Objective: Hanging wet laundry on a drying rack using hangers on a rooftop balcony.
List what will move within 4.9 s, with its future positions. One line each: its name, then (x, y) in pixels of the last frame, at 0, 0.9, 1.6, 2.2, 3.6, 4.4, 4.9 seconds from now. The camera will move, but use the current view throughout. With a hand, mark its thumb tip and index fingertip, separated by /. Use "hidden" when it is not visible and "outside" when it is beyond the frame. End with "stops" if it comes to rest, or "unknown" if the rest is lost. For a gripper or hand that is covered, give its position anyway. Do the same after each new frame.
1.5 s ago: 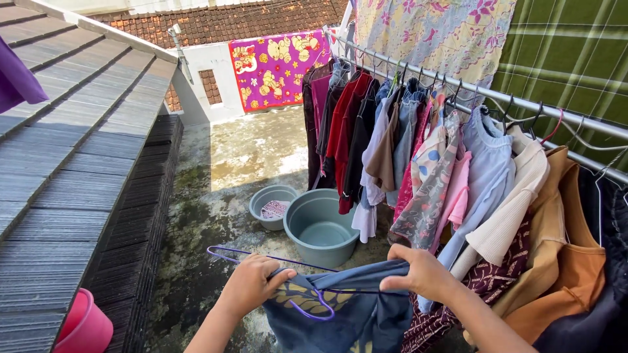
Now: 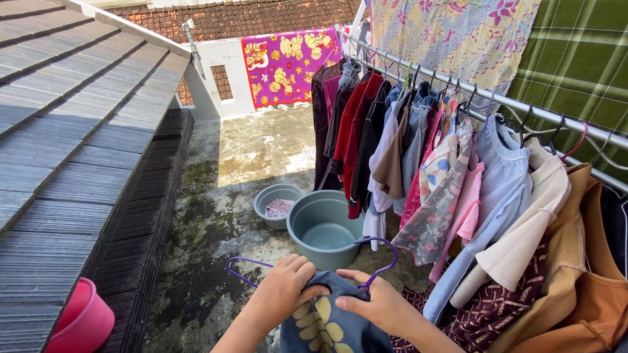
purple wire hanger: (361, 287) (349, 319) (335, 211) (299, 196) (374, 189) outside hidden
blue leaf-print cloth: (332, 322) (380, 284) (310, 296) (336, 294) (365, 294) outside hidden
left hand: (329, 290)/(305, 285) (365, 296)/(340, 298) (303, 230)/(291, 246) (265, 203)/(248, 223) (259, 226)/(270, 237) outside outside
right hand: (337, 300)/(336, 273) (317, 218)/(320, 192) (371, 258)/(374, 248) (386, 256)/(377, 250) (470, 248)/(466, 280) unknown

